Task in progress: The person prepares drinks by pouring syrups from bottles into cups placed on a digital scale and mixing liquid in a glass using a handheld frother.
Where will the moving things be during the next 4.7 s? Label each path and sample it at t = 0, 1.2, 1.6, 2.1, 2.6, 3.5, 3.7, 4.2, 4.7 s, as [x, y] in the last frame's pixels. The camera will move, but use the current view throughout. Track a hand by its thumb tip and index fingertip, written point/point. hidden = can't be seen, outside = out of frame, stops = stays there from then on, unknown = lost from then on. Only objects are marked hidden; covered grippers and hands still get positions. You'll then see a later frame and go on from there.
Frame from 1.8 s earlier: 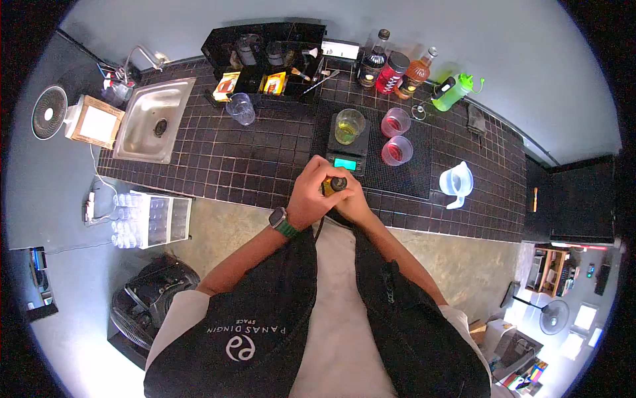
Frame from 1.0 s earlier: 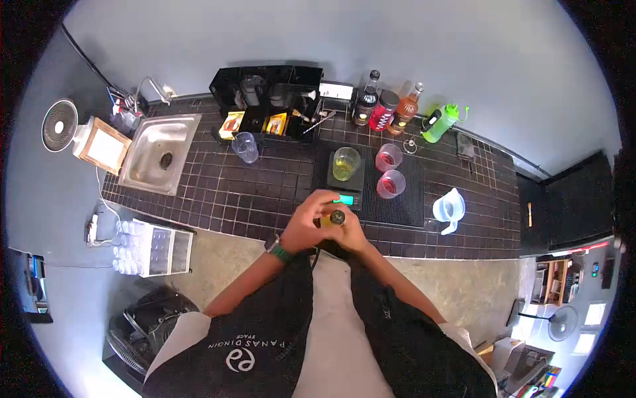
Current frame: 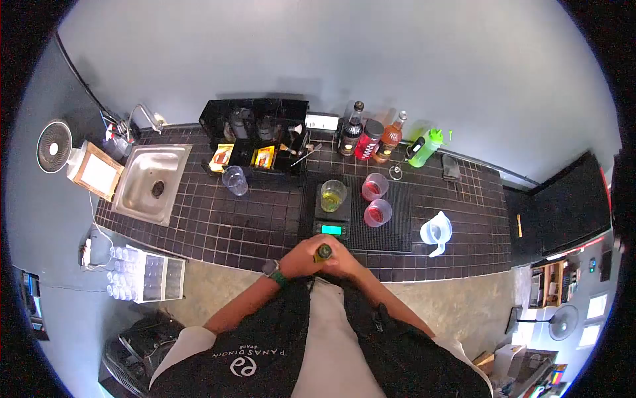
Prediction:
yellow syrup bottle: [321, 256] [332, 126] [331, 130] stops
black cap of the yellow bottle: [325, 251] [335, 96] [335, 102] [329, 102] stops
left hand: [336, 262]/[334, 249] [347, 98]/[341, 98] [348, 106]/[344, 97] [307, 195]/[308, 190] [264, 250]/[260, 249] [265, 251]/[262, 253] [266, 251]/[263, 253] [265, 250]/[262, 251] [265, 246]/[263, 249]
right hand: [315, 263]/[310, 240] [376, 259]/[381, 254] [377, 259]/[380, 254] [353, 244]/[356, 230] [343, 245]/[345, 227] [356, 268]/[356, 257] [371, 257]/[370, 257] [402, 249]/[399, 250] [422, 195]/[423, 189]

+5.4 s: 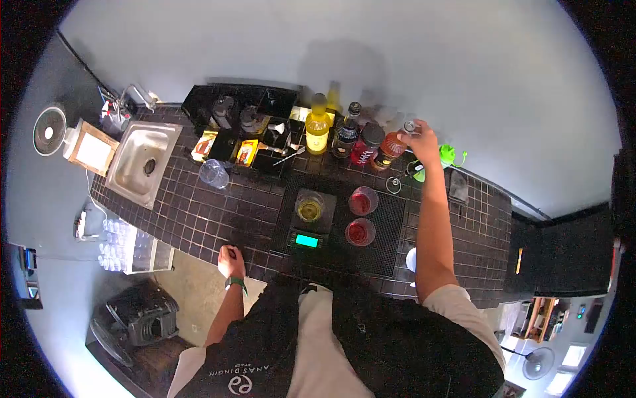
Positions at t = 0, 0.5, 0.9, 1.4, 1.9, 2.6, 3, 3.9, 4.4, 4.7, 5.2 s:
dark syrup bottle: [346, 134] [346, 134] [346, 134] [344, 137] [353, 129] [370, 304] [352, 303] [347, 286] [357, 281] [349, 284] [340, 281]
black cap of the dark bottle: [355, 108] [355, 108] [355, 108] [354, 108] [371, 108] [392, 297] [365, 316] [363, 293] [364, 282] [359, 305] [345, 302]
left hand: [234, 246]/[232, 250] [234, 247]/[232, 250] [235, 248]/[232, 250] [233, 249]/[232, 251] [234, 250]/[232, 252] [306, 266]/[308, 246] [316, 262]/[319, 238] [314, 255]/[323, 237] [348, 304]/[370, 288] [354, 315]/[374, 304] [345, 306]/[362, 290]
right hand: [402, 133]/[418, 119] [400, 135]/[409, 128] [359, 114]/[376, 98] [342, 122]/[354, 119] [355, 125]/[366, 117] [370, 299]/[377, 293] [347, 313]/[359, 304] [351, 288]/[355, 284] [340, 291]/[353, 274] [342, 293]/[350, 277] [333, 293]/[339, 275]

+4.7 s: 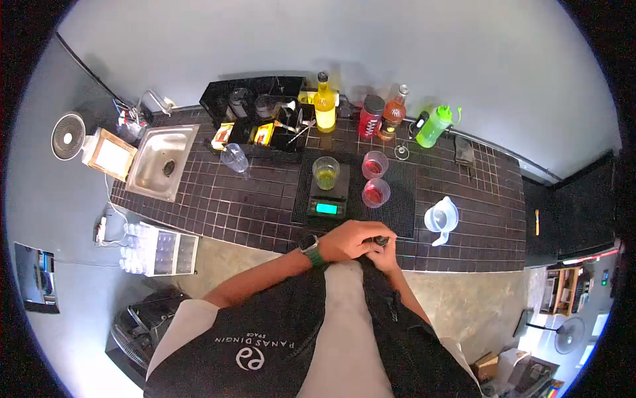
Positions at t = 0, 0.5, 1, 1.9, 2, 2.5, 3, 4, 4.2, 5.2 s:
dark syrup bottle: [372, 245] [362, 241] [360, 245] [350, 229] [348, 221] [346, 201] [343, 197] [341, 194] stops
black cap of the dark bottle: [382, 240] [368, 240] [362, 234] [297, 192] [278, 193] [261, 212] stops
left hand: [379, 254]/[396, 240] [369, 246]/[383, 228] [371, 246]/[372, 230] [312, 198]/[299, 195] [289, 195]/[279, 193] [268, 212]/[259, 208] [268, 208]/[260, 204] stops
right hand: [365, 248]/[371, 231] [356, 248]/[360, 228] [348, 254]/[359, 227] [338, 248]/[352, 224] [337, 242]/[353, 221] [337, 224]/[353, 205] [335, 222]/[352, 203] [339, 221]/[359, 196] [340, 220]/[360, 194] [343, 219]/[363, 191]

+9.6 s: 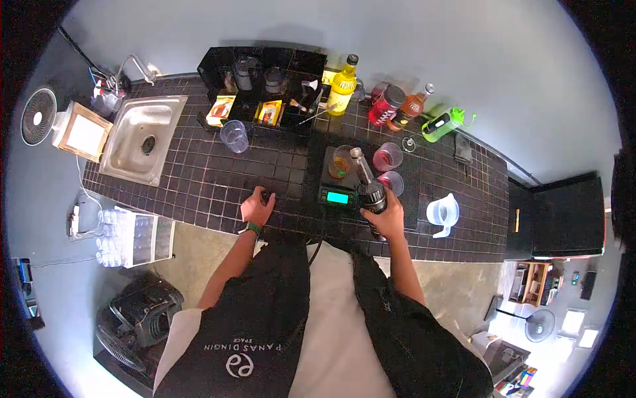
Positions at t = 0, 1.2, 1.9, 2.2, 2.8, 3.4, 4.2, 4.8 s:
dark syrup bottle: [369, 186] [368, 230] [349, 252] [357, 256] [389, 252] [411, 239] [418, 222] [417, 220]
black cap of the dark bottle: [265, 197] [333, 207] [347, 258] [355, 269] [413, 261] [450, 243] [465, 217] [455, 207]
left hand: [273, 194]/[263, 190] [330, 212]/[332, 194] [342, 255]/[347, 234] [350, 266]/[353, 243] [391, 258]/[394, 237] [423, 247]/[424, 225] [432, 221]/[444, 204] [428, 215]/[428, 195]
right hand: [363, 212]/[383, 184] [354, 248]/[377, 221] [342, 270]/[360, 240] [349, 274]/[367, 240] [377, 267]/[395, 232] [397, 255]/[416, 224] [401, 240]/[421, 207] [399, 240]/[420, 205]

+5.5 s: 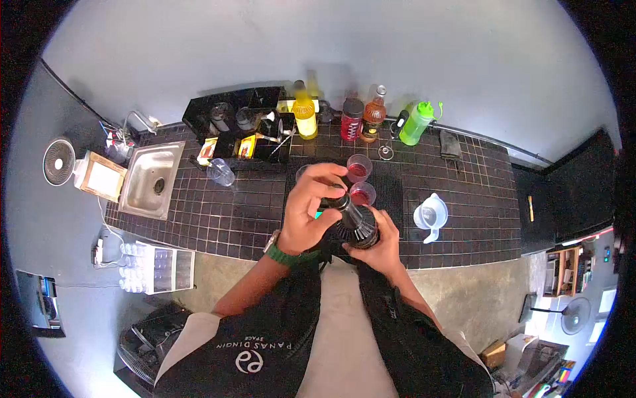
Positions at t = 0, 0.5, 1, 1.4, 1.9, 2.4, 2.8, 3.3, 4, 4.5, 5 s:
dark syrup bottle: [355, 222] [345, 220] [350, 252] [344, 191] [329, 117] stops
black cap of the dark bottle: [338, 199] [320, 198] [281, 239] [324, 146] [328, 94] [326, 90] stops
black handheld frother: [400, 121] [400, 121] [400, 121] [400, 121] [400, 121] [400, 121] [400, 121] [400, 121] [397, 120] [407, 123] [445, 169]
left hand: [340, 210]/[340, 194] [306, 181]/[297, 146] [336, 248]/[354, 233] [315, 186]/[309, 125] [267, 234]/[265, 231] [269, 236]/[268, 234] [270, 236]/[268, 235] [269, 236]/[267, 236] [269, 236]/[266, 235] [269, 237]/[266, 235] [304, 203]/[282, 172]
right hand: [348, 245]/[365, 206] [335, 246]/[351, 204] [362, 285]/[336, 241] [345, 242]/[333, 198] [318, 134]/[337, 113] [313, 125]/[334, 109] [320, 132]/[334, 123] [402, 128]/[418, 118] [396, 117]/[406, 111] [407, 118]/[416, 113] [459, 154]/[461, 139]

